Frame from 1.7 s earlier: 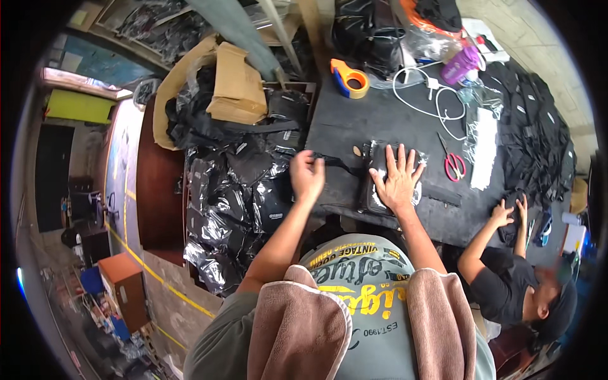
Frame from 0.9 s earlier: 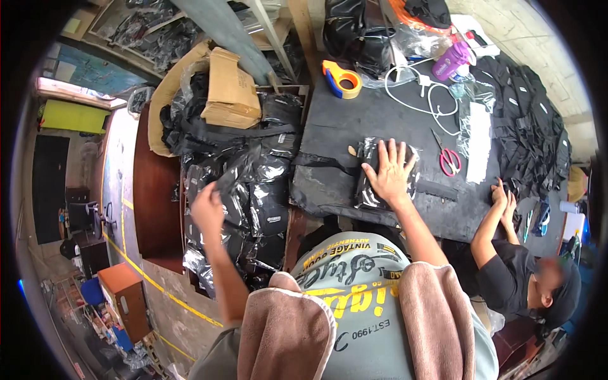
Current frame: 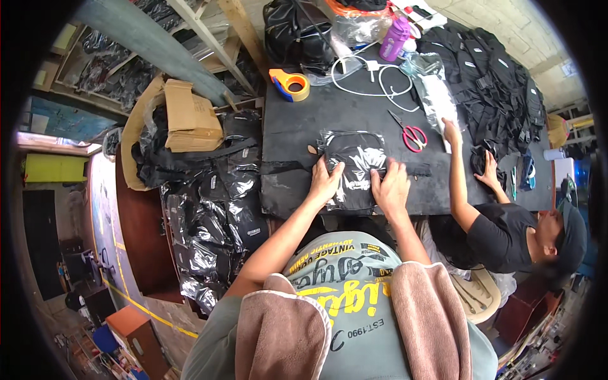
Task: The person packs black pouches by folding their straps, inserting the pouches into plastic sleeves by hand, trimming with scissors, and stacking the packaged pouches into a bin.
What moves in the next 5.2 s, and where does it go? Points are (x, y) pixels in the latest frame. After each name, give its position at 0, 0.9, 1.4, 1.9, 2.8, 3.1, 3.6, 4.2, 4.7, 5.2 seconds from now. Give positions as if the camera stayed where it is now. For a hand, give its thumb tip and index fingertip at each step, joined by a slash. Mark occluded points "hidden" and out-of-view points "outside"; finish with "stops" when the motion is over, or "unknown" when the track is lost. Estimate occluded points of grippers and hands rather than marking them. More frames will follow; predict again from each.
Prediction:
black pouch in plastic sleeve: hidden (249, 166) (199, 191) (205, 191) (380, 115) (369, 120) (358, 159) (351, 166) stops
left hand: (343, 163)/(325, 153) (245, 170)/(249, 177) (195, 207)/(197, 210) (173, 218)/(168, 212) (310, 162)/(325, 132) (342, 126)/(338, 102) (332, 157)/(325, 140) (333, 150)/(320, 153) (330, 158)/(319, 163) (317, 154)/(309, 150)
right hand: (375, 170)/(390, 158) (343, 163)/(357, 136) (337, 160)/(352, 135) (339, 155)/(357, 129) (416, 151)/(403, 136) (405, 138)/(398, 133) (379, 170)/(387, 154) (360, 143)/(381, 143) (353, 152)/(375, 147) (386, 134)/(387, 126)

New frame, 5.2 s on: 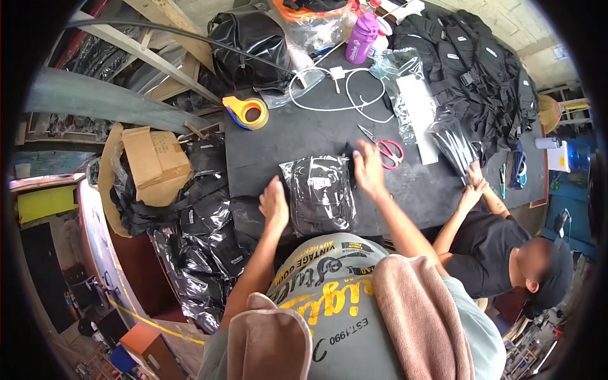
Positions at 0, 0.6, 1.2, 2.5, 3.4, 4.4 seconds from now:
long black tying strip: (247, 199) (283, 203) (364, 188) (310, 203) (310, 205) (293, 211)
black pouch in plastic sleeve: (319, 193) (319, 193) (319, 193) (319, 193) (310, 205) (298, 201)
left hand: (284, 184)/(277, 177) (279, 209)/(273, 202) (283, 195)/(280, 209) (310, 209)/(311, 207) (308, 183)/(312, 197) (265, 180)/(263, 177)
right hand: (357, 152)/(359, 142) (365, 162)/(357, 149) (374, 185)/(381, 184) (306, 177)/(320, 176) (317, 212)/(319, 206) (319, 210)/(316, 218)

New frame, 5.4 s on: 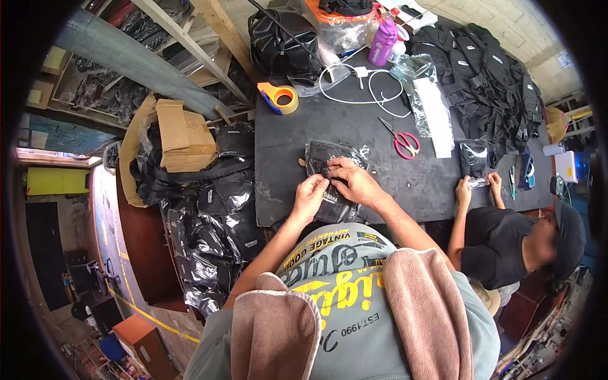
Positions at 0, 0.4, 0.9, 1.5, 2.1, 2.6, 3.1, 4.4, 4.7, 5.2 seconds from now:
pink-handled scissors: (403, 142) (403, 142) (403, 142) (403, 142) (403, 142) (403, 142) (403, 142) (365, 185) (391, 171) (396, 176)
long black tying strip: (329, 179) (330, 181) (331, 180) (343, 176) (340, 183) (345, 183) (342, 184) (321, 132) (321, 107) (322, 146)
left hand: (327, 181)/(328, 183) (326, 179)/(327, 184) (328, 183)/(329, 178) (339, 175)/(339, 174) (335, 182)/(334, 181) (337, 187)/(333, 189) (337, 186)/(335, 191) (326, 85)/(321, 90) (261, 90)/(254, 86) (340, 180)/(339, 184)
right hand: (335, 183)/(330, 174) (334, 189)/(334, 184) (333, 182)/(337, 180) (350, 180)/(349, 173) (350, 183)/(353, 177) (355, 182)/(356, 175) (345, 186)/(345, 181) (366, 193)/(379, 175) (386, 177)/(399, 170) (398, 182)/(406, 177)

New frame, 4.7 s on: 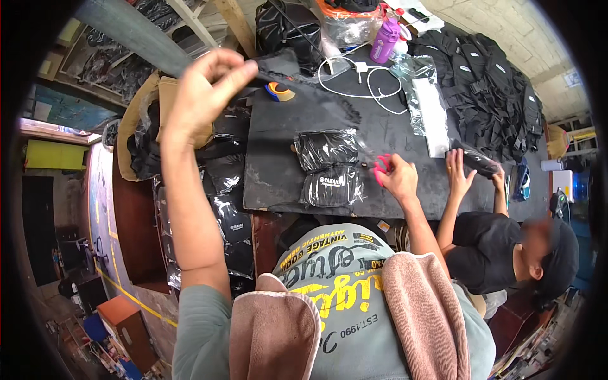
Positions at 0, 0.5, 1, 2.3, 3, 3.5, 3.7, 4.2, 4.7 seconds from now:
pink-handled scissors: (379, 163) (387, 171) (393, 169) (381, 169) stops
long black tying strip: (309, 90) (312, 134) hidden (346, 162) (294, 169) (279, 173) (278, 179) (260, 184) (260, 184)
black pouch in plastic sleeve: (330, 169) (332, 169) (214, 204) hidden hidden hidden hidden hidden hidden
black pouch in plastic sleeve: (477, 160) (477, 160) hidden (389, 114) (322, 171) stops
black pouch in plastic sleeve: hidden hidden hidden hidden hidden hidden hidden (186, 212) (171, 211)
left hand: (250, 68)/(245, 65) (327, 168)/(326, 174) (207, 219)/(221, 204) (279, 168)/(279, 172) (282, 168)/(279, 174) (262, 173)/(257, 178) (264, 181)/(259, 185) (198, 215)/(190, 216) (167, 231)/(162, 228)
right hand: (374, 170)/(387, 164) (387, 178)/(396, 174) (393, 177)/(399, 173) (406, 135)/(406, 143) (354, 199)/(355, 197) (367, 175)/(369, 169) (328, 190)/(324, 169) (311, 179)/(318, 149) unknown

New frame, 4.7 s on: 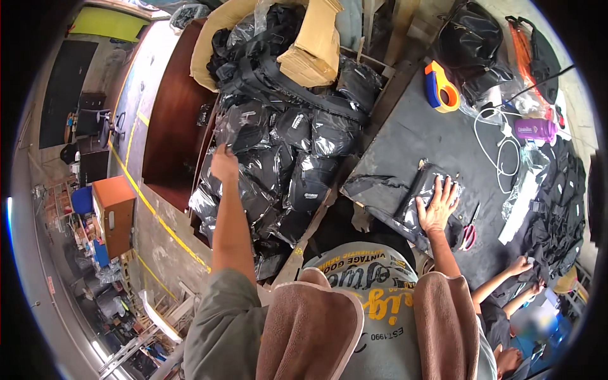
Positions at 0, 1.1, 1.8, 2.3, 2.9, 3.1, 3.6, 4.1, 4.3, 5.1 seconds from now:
black pouch in plastic sleeve: (242, 128) (423, 201) (428, 203) (428, 203) (428, 203) (428, 203) hidden hidden hidden hidden
black pouch in plastic sleeve: hidden hidden (233, 226) (240, 218) (221, 219) (215, 209) (438, 211) (433, 206) stops
black pouch in plastic sleeve: hidden hidden hidden hidden hidden hidden hidden hidden (253, 210) (252, 189)
left hand: (228, 150)/(223, 143) (400, 194)/(414, 185) (244, 227)/(210, 210) (253, 229)/(229, 218) (234, 228)/(220, 220) (212, 223)/(205, 216) (416, 231)/(430, 228) (406, 237)/(420, 228) (333, 206)/(337, 195) (249, 191)/(237, 205)

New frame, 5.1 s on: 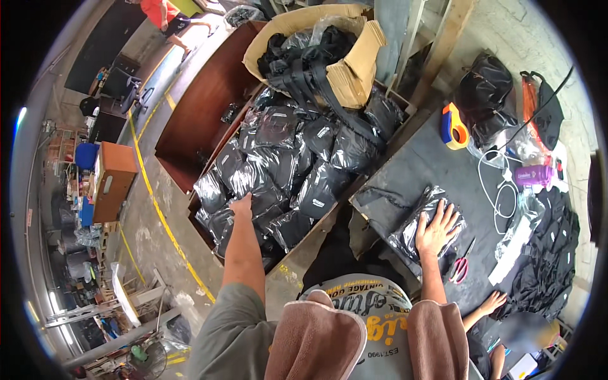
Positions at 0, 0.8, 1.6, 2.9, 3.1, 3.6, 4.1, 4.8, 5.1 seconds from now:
black pouch in plastic sleeve: (255, 188) (454, 229) (430, 227) (425, 229) (425, 229) hidden hidden hidden hidden
black pouch in plastic sleeve: hidden hidden hidden (236, 194) (306, 162) (440, 225) (424, 225) stops
left hand: (250, 191)/(234, 202) (409, 192)/(398, 162) (393, 212)/(397, 196) (221, 204)/(221, 197) (278, 173)/(278, 163) (434, 209)/(432, 192) (436, 196)/(407, 181) (428, 204)/(410, 192) (428, 202)/(411, 188)
right hand: (423, 213)/(444, 200) (456, 227)/(478, 211) (425, 216)/(448, 203) (430, 213)/(450, 199) (438, 212)/(445, 198) (452, 238)/(465, 235) (457, 219)/(455, 226) (445, 223)/(448, 228) (445, 220)/(450, 226)

